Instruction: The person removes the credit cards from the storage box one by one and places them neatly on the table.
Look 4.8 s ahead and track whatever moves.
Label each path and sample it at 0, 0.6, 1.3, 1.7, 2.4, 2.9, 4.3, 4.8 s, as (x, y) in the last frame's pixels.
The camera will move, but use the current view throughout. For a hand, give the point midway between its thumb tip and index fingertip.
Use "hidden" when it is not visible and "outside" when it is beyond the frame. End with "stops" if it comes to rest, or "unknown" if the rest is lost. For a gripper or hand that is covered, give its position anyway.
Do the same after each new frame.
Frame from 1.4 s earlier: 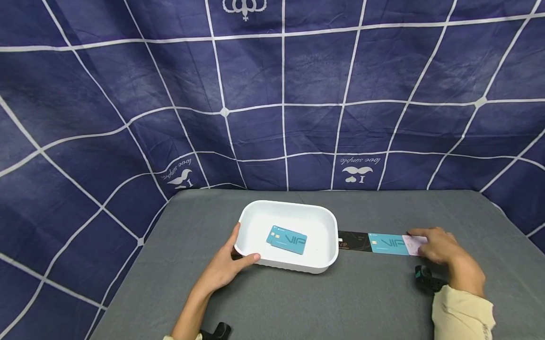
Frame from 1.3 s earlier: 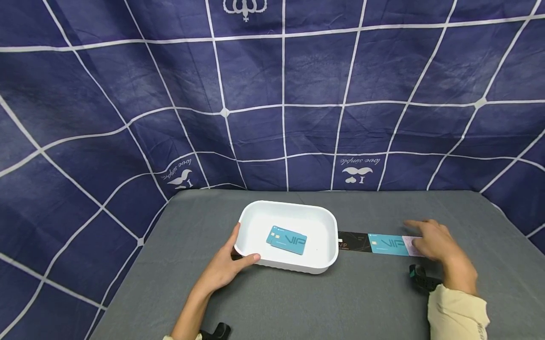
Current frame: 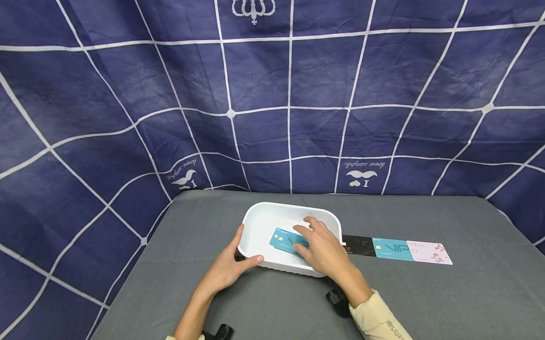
right hand: (291, 239) (289, 246) (294, 248) (296, 249) (297, 250) (295, 247) (292, 245) (291, 238)

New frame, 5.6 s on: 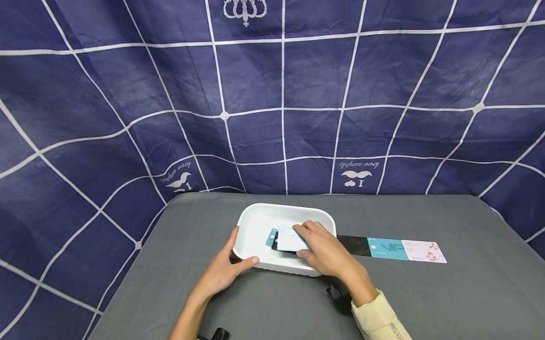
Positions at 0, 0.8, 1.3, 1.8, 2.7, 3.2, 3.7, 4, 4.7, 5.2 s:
teal VIP card: (295, 240) (325, 242) (341, 243) (361, 244) (355, 255) (357, 255) (358, 264) stops
right hand: (292, 242) (324, 246) (339, 248) (357, 249) (353, 260) (355, 261) (356, 270) stops

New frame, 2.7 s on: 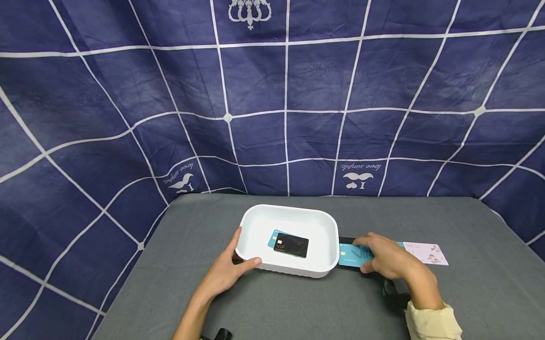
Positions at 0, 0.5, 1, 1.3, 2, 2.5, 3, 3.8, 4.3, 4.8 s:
teal VIP card: (358, 256) (360, 257) (361, 265) (359, 266) stops
right hand: (355, 262) (358, 263) (358, 272) (358, 273) (357, 274) (357, 273) (358, 270) (326, 247) (296, 260) (285, 256)

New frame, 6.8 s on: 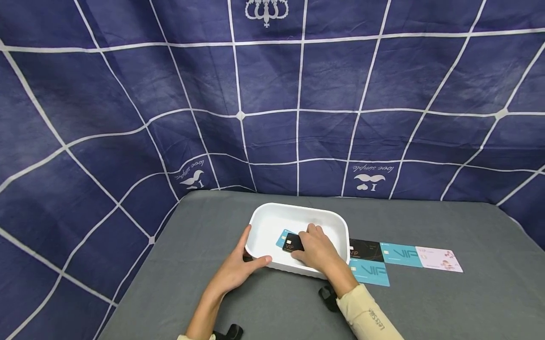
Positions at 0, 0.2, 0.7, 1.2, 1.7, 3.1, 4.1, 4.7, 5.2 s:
black VIP card: (299, 244) (298, 243) (297, 239) (294, 236) (294, 237) (295, 239) (344, 258) (390, 270) (419, 282)
right hand: (294, 251) (293, 249) (290, 243) (289, 239) (288, 240) (290, 242) (340, 263) (388, 278) (418, 288)

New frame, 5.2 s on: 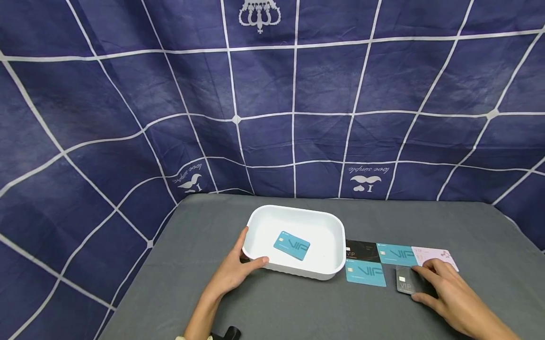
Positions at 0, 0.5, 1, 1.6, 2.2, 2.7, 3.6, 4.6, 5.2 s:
black VIP card: (415, 281) (409, 280) (404, 276) stops
right hand: (413, 287) (406, 285) (401, 281) (400, 281) (400, 280) (401, 279) (398, 271) (350, 259) (312, 259)

